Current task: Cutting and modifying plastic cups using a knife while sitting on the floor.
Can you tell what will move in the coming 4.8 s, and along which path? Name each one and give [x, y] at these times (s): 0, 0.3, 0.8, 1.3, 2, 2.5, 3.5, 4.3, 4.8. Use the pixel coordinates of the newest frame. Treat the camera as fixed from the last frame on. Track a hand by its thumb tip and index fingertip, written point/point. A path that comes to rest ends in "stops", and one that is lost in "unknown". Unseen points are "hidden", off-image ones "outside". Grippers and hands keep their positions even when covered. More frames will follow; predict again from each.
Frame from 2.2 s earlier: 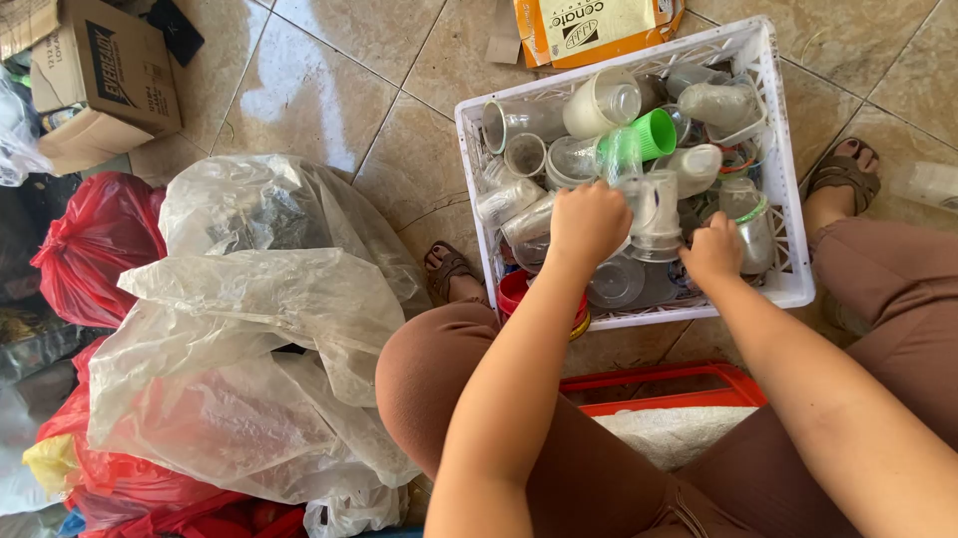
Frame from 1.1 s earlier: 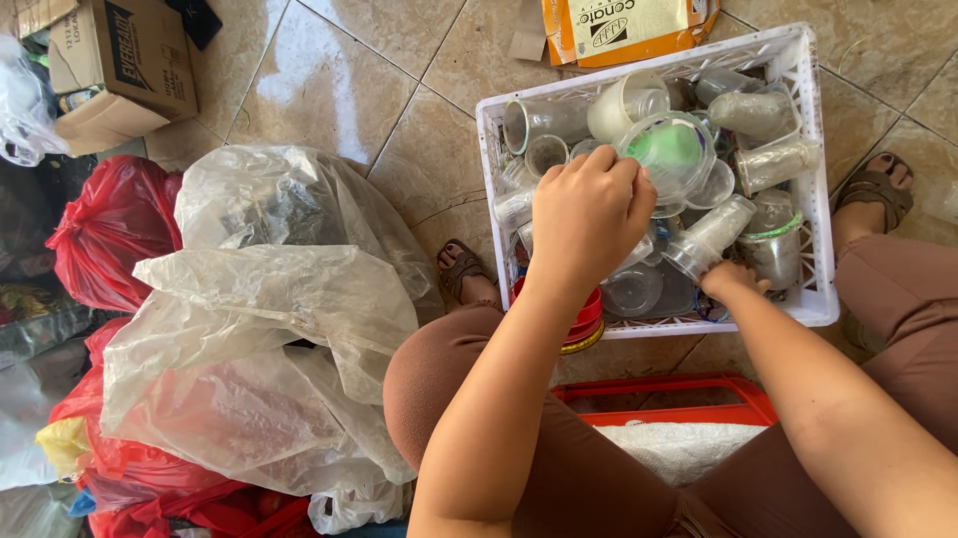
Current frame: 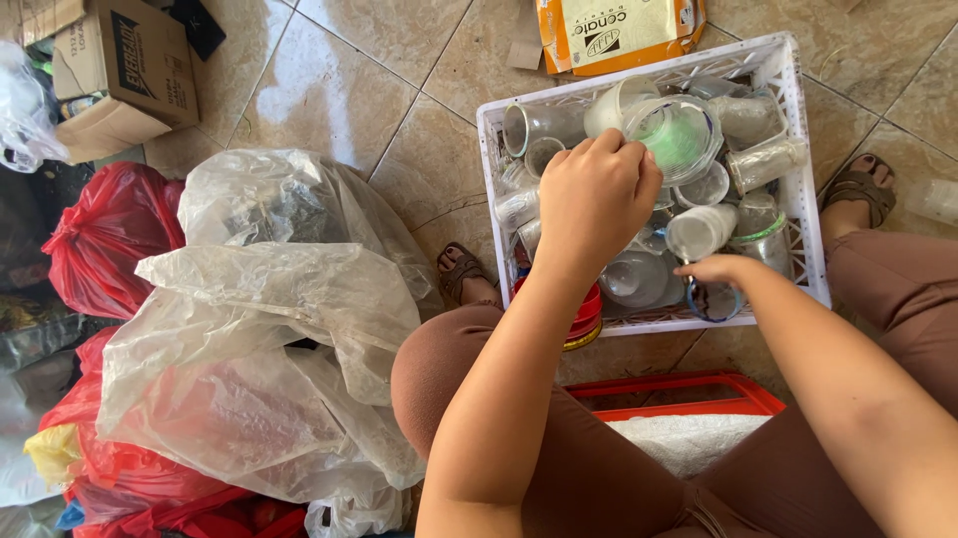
clear ribbed plastic cup: [671, 142] [652, 125] [614, 105] [723, 156] [665, 193] [687, 196] [731, 222] [721, 184] [702, 207]
kitchen knife: [690, 278] [684, 224] [779, 92] [814, 54] [771, 91] [789, 107] [879, 118] [892, 120] [918, 140]
left hand: [645, 155]/[633, 173] [616, 150]/[618, 137] [578, 130]/[579, 122] [697, 176]/[700, 156] [695, 348]/[696, 341] [676, 375]/[673, 360] [668, 203]/[747, 241] [678, 197]/[703, 153] [669, 186]/[700, 170]
right hand: [677, 271]/[694, 272] [691, 253]/[710, 264] [776, 174]/[759, 172] [746, 140]/[788, 132] [698, 193]/[731, 183] [714, 199]/[751, 192] [776, 217]/[815, 215] [752, 238]/[777, 213] [776, 272]/[842, 222]

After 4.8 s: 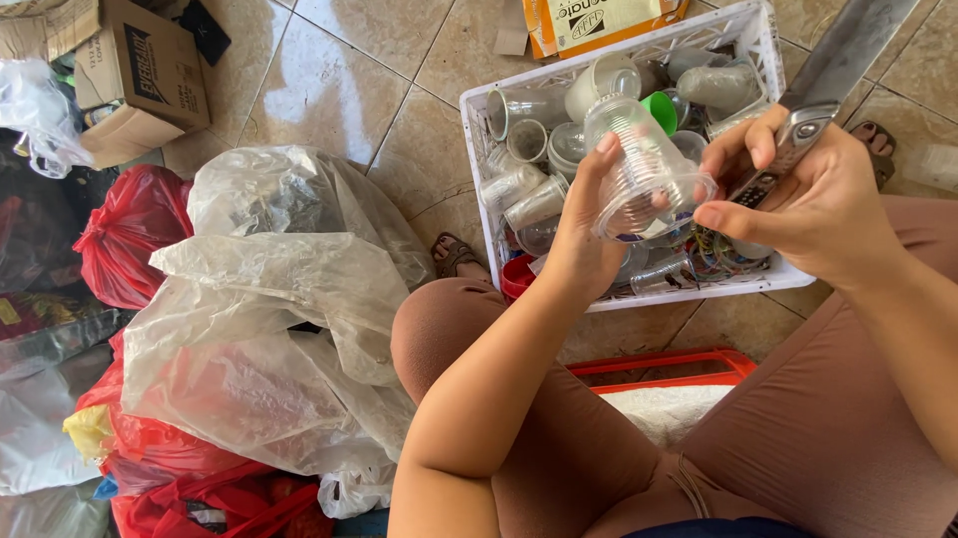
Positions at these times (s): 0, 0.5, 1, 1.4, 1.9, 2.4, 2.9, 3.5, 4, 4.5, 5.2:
clear ribbed plastic cup: [641, 169] [652, 141] [560, 131] [538, 132] [557, 128] [567, 128] [562, 126] [557, 120] [573, 124] stops
kitchen knife: [826, 82] [853, 71] [741, 123] [723, 148] [715, 155] stops
left hand: [604, 150]/[642, 137] [636, 168]/[653, 130] [540, 138]/[558, 110] [561, 138]/[541, 109] [549, 147]/[553, 135] [570, 130]/[562, 118] [560, 131]/[556, 114] [549, 125]/[539, 110] [576, 128]/[566, 117] [569, 129]/[570, 119] [562, 128]/[568, 107]
right hand: [714, 227]/[767, 170] [728, 184]/[792, 151] [764, 157]/[762, 149] [775, 160]/[747, 130] [775, 169]/[738, 140] [773, 171]/[735, 139] [770, 171]/[733, 137] [773, 168]/[735, 136] [764, 165]/[732, 136] [760, 166]/[730, 134] [765, 174]/[740, 151]

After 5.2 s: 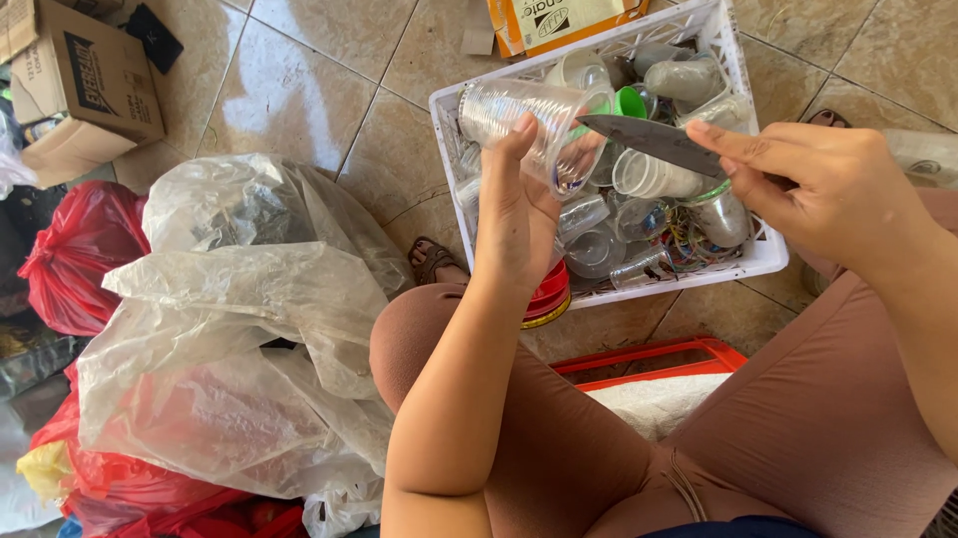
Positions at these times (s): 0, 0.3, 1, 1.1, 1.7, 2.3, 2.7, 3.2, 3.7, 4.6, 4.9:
clear ribbed plastic cup: [531, 126] [528, 123] [542, 121] [540, 121] [518, 113] [551, 114] [545, 114] [529, 113] [522, 112] [553, 117] [570, 119]
left hand: [526, 133]/[534, 109] [519, 132]/[528, 103] [538, 137]/[532, 109] [535, 135]/[528, 102] [517, 130]/[504, 91] [555, 135]/[533, 95] [546, 132]/[532, 97] [525, 129]/[519, 89] [517, 123]/[512, 92] [552, 133]/[540, 97] [575, 139]/[557, 101]
right hand: [733, 169]/[708, 147] [736, 165]/[703, 132] [735, 166]/[705, 135] [738, 163]/[710, 129] [751, 155]/[708, 120] [735, 159]/[701, 129] [743, 153]/[705, 119] [744, 155]/[705, 121] [738, 157]/[705, 123] [728, 157]/[700, 132] [726, 156]/[696, 131]

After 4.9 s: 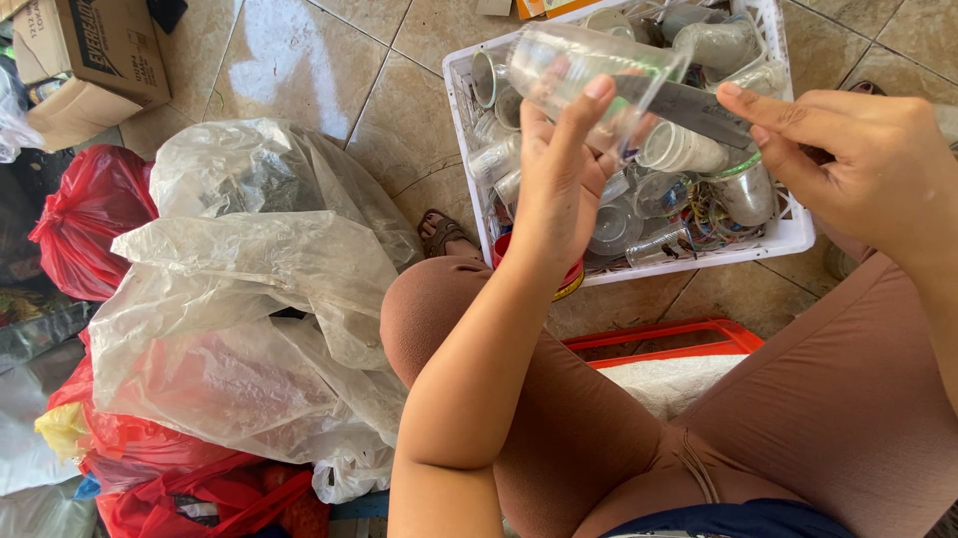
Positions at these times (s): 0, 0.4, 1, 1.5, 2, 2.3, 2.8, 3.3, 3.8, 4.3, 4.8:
clear ribbed plastic cup: [594, 82] [613, 85] [563, 73] [542, 69] [565, 70] [566, 79] [562, 87] [558, 88] [544, 82] [563, 82] [563, 80]
left hand: [601, 102]/[580, 64] [615, 102]/[599, 68] [562, 85]/[550, 46] [532, 94]/[527, 55] [546, 105]/[469, 36] [542, 108]/[498, 47] [535, 90]/[495, 51] [534, 89]/[505, 56] [514, 82]/[483, 47] [535, 89]/[495, 45] [536, 86]/[496, 39]
right hand: [761, 127]/[729, 99] [756, 130]/[731, 106] [757, 135]/[727, 98] [763, 142]/[737, 99] [760, 142]/[734, 101] [765, 137]/[736, 98] [763, 140]/[734, 101] [760, 140]/[735, 100] [766, 142]/[738, 102] [774, 130]/[749, 93] [775, 126]/[746, 91]

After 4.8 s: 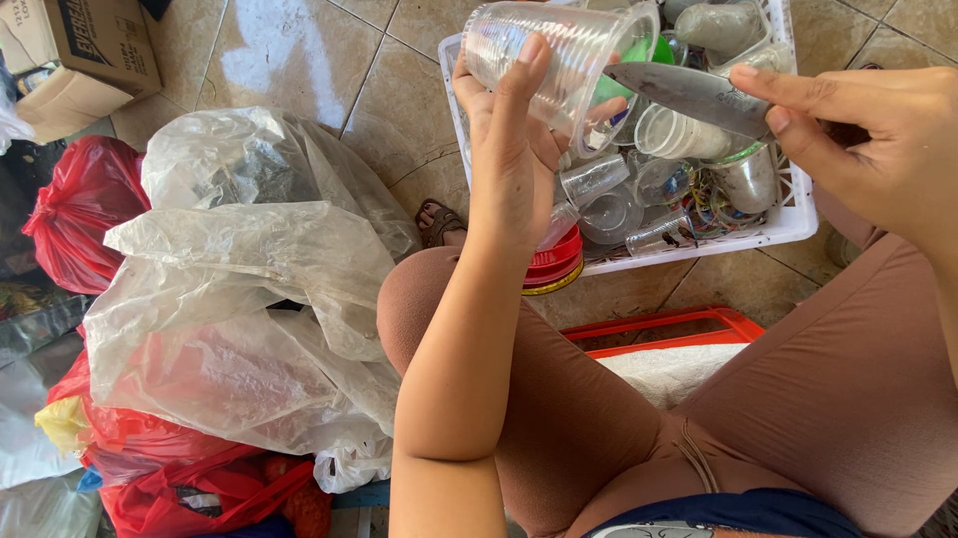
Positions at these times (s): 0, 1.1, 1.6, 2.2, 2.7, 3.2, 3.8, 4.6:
clear ribbed plastic cup: [558, 64] [579, 69] [608, 73] [561, 62] [540, 58] [544, 60] [559, 63] [602, 69]
kitchen knife: [718, 102] [708, 109] [702, 111] [705, 112] [702, 113] [708, 125] [710, 135] [705, 138]
left hand: [531, 70]/[489, 22] [566, 76]/[508, 30] [588, 79]/[528, 39] [538, 67]/[509, 41] [502, 62]/[456, 22] [500, 66]/[468, 8] [546, 68]/[482, 8] [605, 83]/[534, 19]
right hand: [779, 108]/[749, 72] [764, 126]/[735, 81] [753, 128]/[730, 82] [759, 129]/[731, 88] [756, 131]/[729, 90] [759, 148]/[729, 85] [756, 157]/[719, 102] [756, 158]/[716, 105]

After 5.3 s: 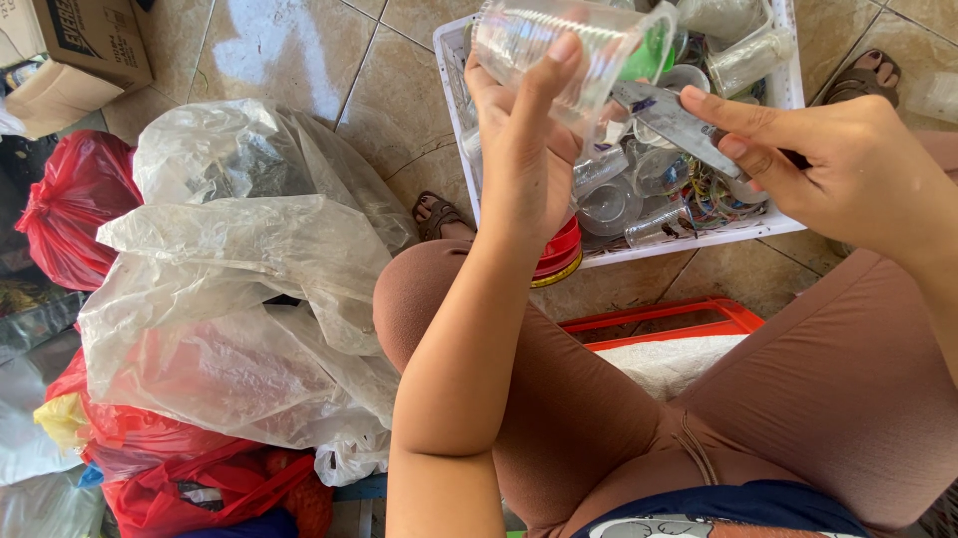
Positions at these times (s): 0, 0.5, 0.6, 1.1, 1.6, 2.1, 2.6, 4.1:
clear ribbed plastic cup: [572, 57] [535, 55] [539, 55] [623, 83] [642, 94] [643, 93] [638, 91] [512, 50]
kitchen knife: [695, 131] [705, 126] [732, 101] [761, 119] [764, 109] [757, 115] [747, 116] [783, 75]
left hand: [567, 71]/[517, 22] [522, 64]/outside [521, 60]/[498, 1] [612, 98]/[575, 60] [637, 104]/[587, 54] [634, 104]/[589, 54] [630, 101]/[583, 54] [498, 67]/outside
right hand: [753, 158]/[704, 99] [738, 153]/[712, 84] [771, 136]/[757, 22] [730, 161]/[715, 83] [740, 137]/[724, 88] [729, 157]/[711, 96] [717, 165]/[702, 113] [788, 75]/[754, 75]

